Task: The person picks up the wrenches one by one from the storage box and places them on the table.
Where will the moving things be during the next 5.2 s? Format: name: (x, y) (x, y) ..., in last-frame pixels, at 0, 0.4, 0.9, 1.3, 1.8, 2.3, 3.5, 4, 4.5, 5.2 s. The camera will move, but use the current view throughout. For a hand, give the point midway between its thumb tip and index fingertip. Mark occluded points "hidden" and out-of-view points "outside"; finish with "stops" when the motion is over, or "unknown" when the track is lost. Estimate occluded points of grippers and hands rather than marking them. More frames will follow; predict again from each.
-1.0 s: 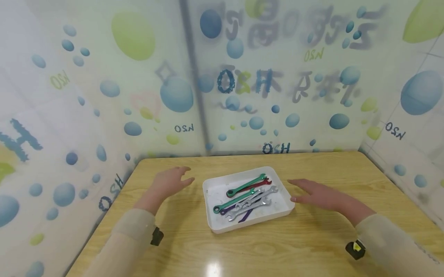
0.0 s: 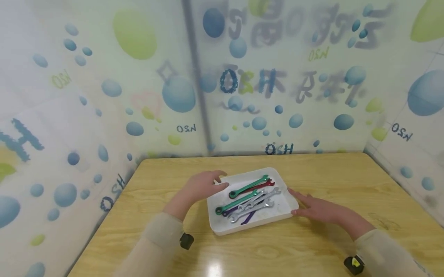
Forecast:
green ratchet wrench: (250, 186) (250, 186) (250, 186) (250, 186) (250, 186) (249, 187) (248, 189) (249, 188) (249, 184) (243, 178)
left hand: (224, 181) (232, 179) (241, 174) (246, 175) (251, 179) (249, 185) (247, 188) (246, 188) (246, 184) (240, 178)

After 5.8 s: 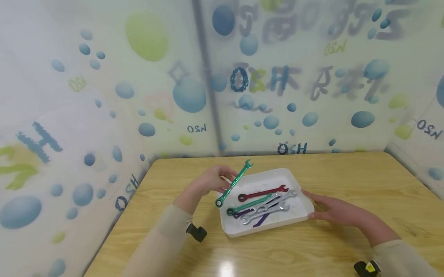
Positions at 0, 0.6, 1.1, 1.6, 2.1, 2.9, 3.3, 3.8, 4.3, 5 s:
green ratchet wrench: (234, 183) (212, 186) (205, 189) (203, 192) stops
left hand: (230, 182) (209, 185) (201, 188) (199, 192) (199, 191) (202, 183) (211, 177) (231, 174) (249, 177) (263, 178)

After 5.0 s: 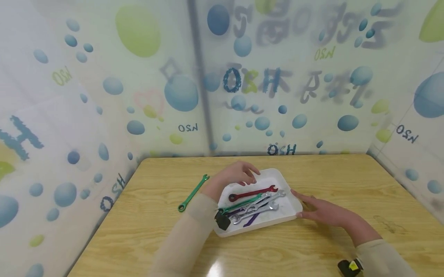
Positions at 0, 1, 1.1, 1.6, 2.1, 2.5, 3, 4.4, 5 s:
silver open-end wrench: (267, 200) (267, 200) (267, 200) (267, 200) (264, 199) (261, 200) (259, 200) (232, 177) (212, 178)
left hand: (254, 179) (263, 200) (262, 201) (260, 201) (259, 201) (257, 201) (254, 198) (229, 179) (209, 179)

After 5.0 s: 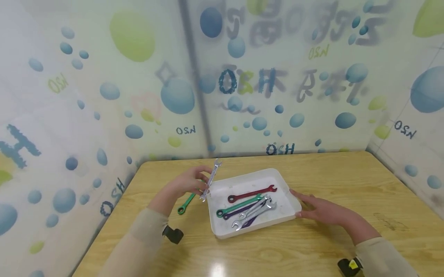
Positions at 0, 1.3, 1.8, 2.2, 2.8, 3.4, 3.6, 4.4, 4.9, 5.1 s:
silver open-end wrench: (210, 180) (183, 190) stops
left hand: (207, 181) (181, 191) (181, 193) (182, 192) (182, 192) (182, 190) (182, 187) (203, 181) (220, 179) (226, 177)

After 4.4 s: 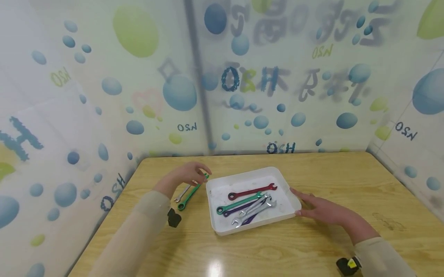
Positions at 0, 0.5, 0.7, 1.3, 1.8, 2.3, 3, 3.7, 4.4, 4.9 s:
left hand: (204, 178) (220, 176) (227, 175) (246, 176) (257, 184) (260, 192) (260, 201) (260, 199) stops

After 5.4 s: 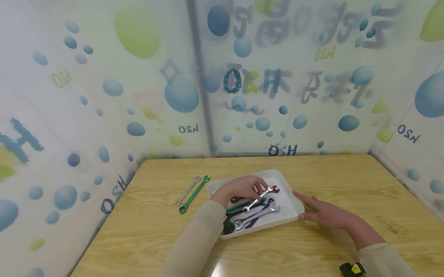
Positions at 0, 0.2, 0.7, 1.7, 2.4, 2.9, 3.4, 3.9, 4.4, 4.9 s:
small silver open-end wrench: (258, 199) (258, 198) (255, 188) (226, 183) (195, 180) (183, 186) (179, 188) stops
left hand: (261, 195) (261, 192) (257, 183) (228, 178) (196, 175) (182, 180) (179, 183) stops

